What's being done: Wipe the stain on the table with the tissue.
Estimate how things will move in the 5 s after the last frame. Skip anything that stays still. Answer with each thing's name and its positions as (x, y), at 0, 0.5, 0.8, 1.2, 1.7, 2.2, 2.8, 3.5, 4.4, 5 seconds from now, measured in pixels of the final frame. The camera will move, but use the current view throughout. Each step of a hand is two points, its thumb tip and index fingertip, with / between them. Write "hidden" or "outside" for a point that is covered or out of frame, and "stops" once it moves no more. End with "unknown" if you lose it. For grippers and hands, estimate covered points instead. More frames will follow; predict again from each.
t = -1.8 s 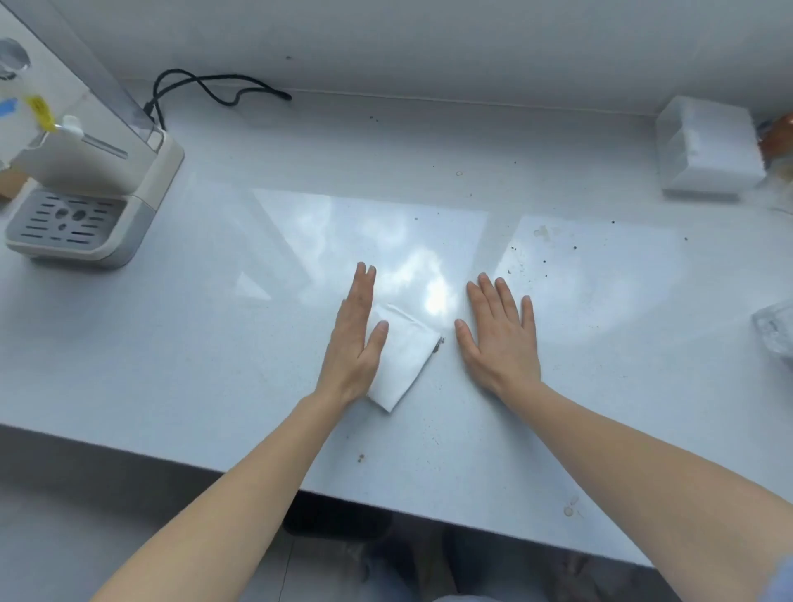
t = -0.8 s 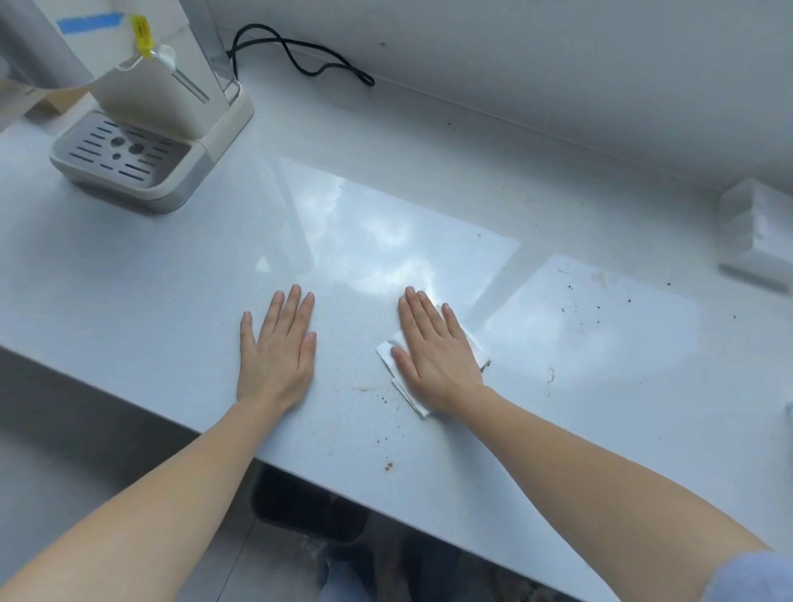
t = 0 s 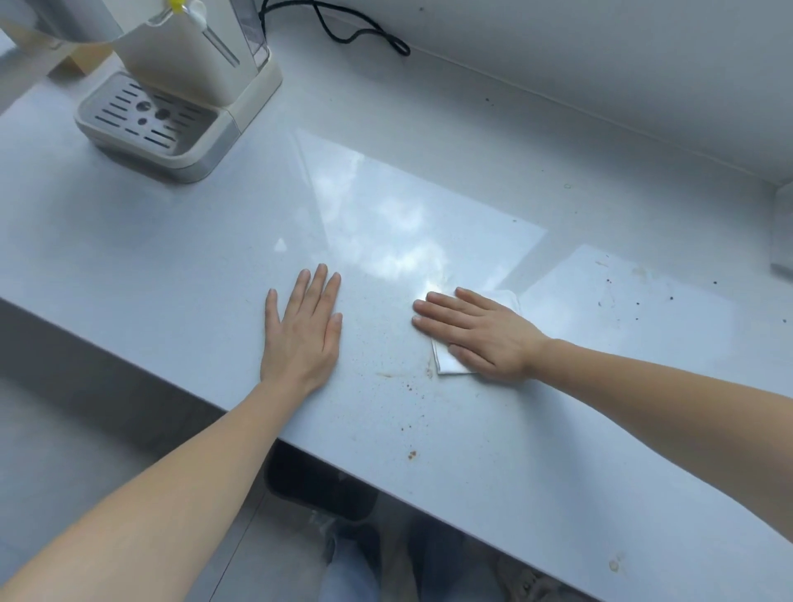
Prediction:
white paper tissue: (476, 334) (465, 340) (415, 393) (420, 392) (465, 346) (404, 409) (475, 439) (368, 408) (378, 448) (384, 364)
right hand: (450, 340)/(418, 312) (438, 330)/(434, 287) (385, 384)/(385, 335) (397, 382)/(402, 367) (443, 324)/(446, 330) (379, 403)/(384, 411) (463, 422)/(462, 431) (344, 385)/(348, 390) (366, 449)/(361, 439) (367, 321)/(372, 330)

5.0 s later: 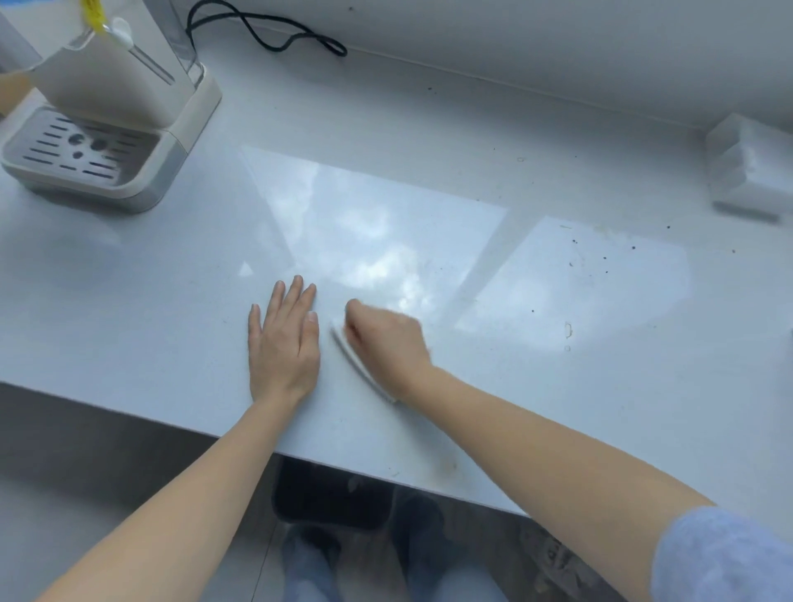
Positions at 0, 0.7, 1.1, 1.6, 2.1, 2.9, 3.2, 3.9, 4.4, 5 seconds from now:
white paper tissue: (378, 357) (354, 464) (465, 448) (339, 466) (512, 427) (475, 414) (325, 386) (419, 356) (267, 272) (236, 441)
left hand: (308, 313)/(309, 281) (322, 327)/(308, 283) (316, 323)/(310, 286) (323, 321)/(312, 283) (325, 321)/(311, 281) (286, 322)/(290, 283) (275, 314)/(289, 281) (196, 328)/(192, 294) (187, 321)/(173, 278) (175, 323)/(169, 290)
right hand: (353, 319)/(360, 327) (351, 424)/(352, 441) (466, 403)/(467, 422) (326, 427)/(336, 444) (520, 378)/(520, 394) (480, 369)/(483, 384) (307, 336)/(313, 350) (418, 321)/(419, 332) (253, 245)/(253, 245) (204, 422)/(216, 424)

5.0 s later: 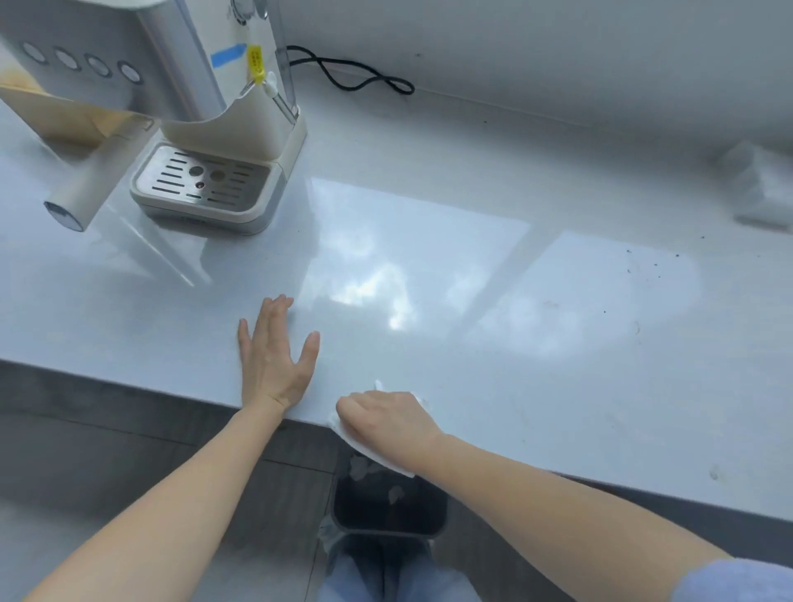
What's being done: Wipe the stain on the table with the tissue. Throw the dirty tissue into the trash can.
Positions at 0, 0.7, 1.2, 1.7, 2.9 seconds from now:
white paper tissue: (378, 433) (422, 491) (417, 457) (415, 464) (373, 543)
left hand: (312, 331)/(292, 303) (415, 470)/(424, 433) (401, 450)/(386, 461) (415, 439)/(390, 489) (383, 543)/(376, 527)
right hand: (344, 419)/(362, 419) (391, 434)/(397, 444) (433, 456)/(438, 451) (421, 445)/(429, 440) (383, 545)/(375, 525)

